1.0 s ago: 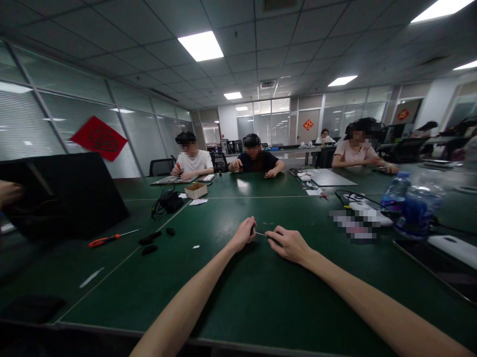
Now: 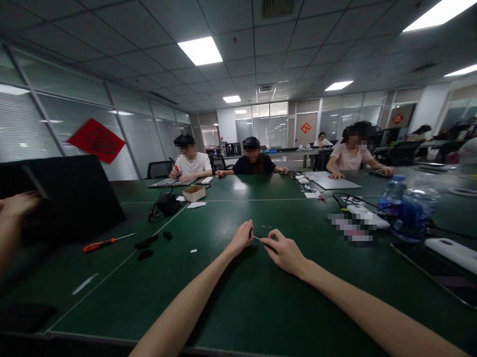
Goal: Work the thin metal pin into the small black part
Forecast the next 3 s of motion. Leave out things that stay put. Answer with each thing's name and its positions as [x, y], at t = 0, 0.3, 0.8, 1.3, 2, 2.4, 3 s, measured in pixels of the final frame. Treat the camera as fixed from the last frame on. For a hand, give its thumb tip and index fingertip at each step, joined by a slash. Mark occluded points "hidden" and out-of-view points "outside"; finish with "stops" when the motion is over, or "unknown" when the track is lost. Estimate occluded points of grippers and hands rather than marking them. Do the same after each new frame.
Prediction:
thin metal pin tool with dark teal handle: [263, 242] [263, 242] [262, 241] [263, 240] [273, 234] [271, 240] [263, 250]
right hand: [268, 248]/[262, 240] [268, 248]/[262, 240] [266, 248]/[262, 241] [266, 247]/[264, 241] [273, 239]/[270, 230] [269, 246]/[264, 233] [263, 257]/[258, 241]

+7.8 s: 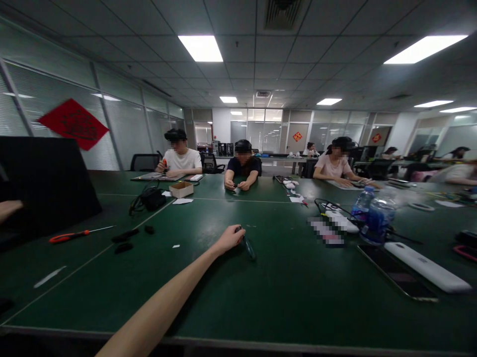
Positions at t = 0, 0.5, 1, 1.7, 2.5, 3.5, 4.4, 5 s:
thin metal pin tool with dark teal handle: [249, 247] [249, 247] [249, 247] [249, 247] [249, 247] [254, 237] [251, 242] [247, 242]
clear plastic bag with orange contents: hidden hidden [460, 305] outside hidden hidden hidden hidden
left hand: [245, 230]/[244, 236] [247, 230]/[244, 237] [247, 231]/[244, 237] [248, 231]/[245, 238] [247, 230]/[244, 237] [234, 218]/[239, 230] stops

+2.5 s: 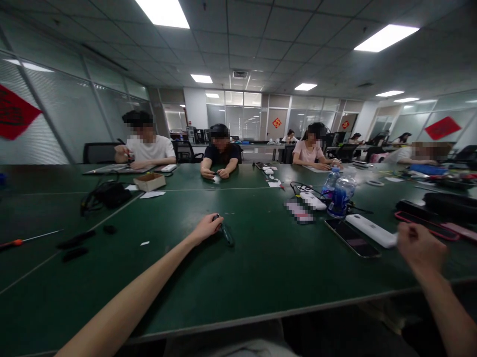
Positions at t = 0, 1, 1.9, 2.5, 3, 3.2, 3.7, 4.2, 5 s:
thin metal pin tool with dark teal handle: [227, 234] [231, 224] [229, 229] [225, 230] [218, 229] [217, 228] [218, 226] [234, 220] [221, 227]
left hand: [223, 218]/[221, 225] [209, 207]/[215, 218] stops
right hand: [387, 221]/[386, 225] [229, 229]/[230, 223] [226, 232]/[225, 227] [224, 233]/[227, 228] [217, 232]/[223, 231] [217, 231]/[222, 232] [217, 230]/[222, 231] [234, 220]/[236, 222] [221, 230]/[225, 230]

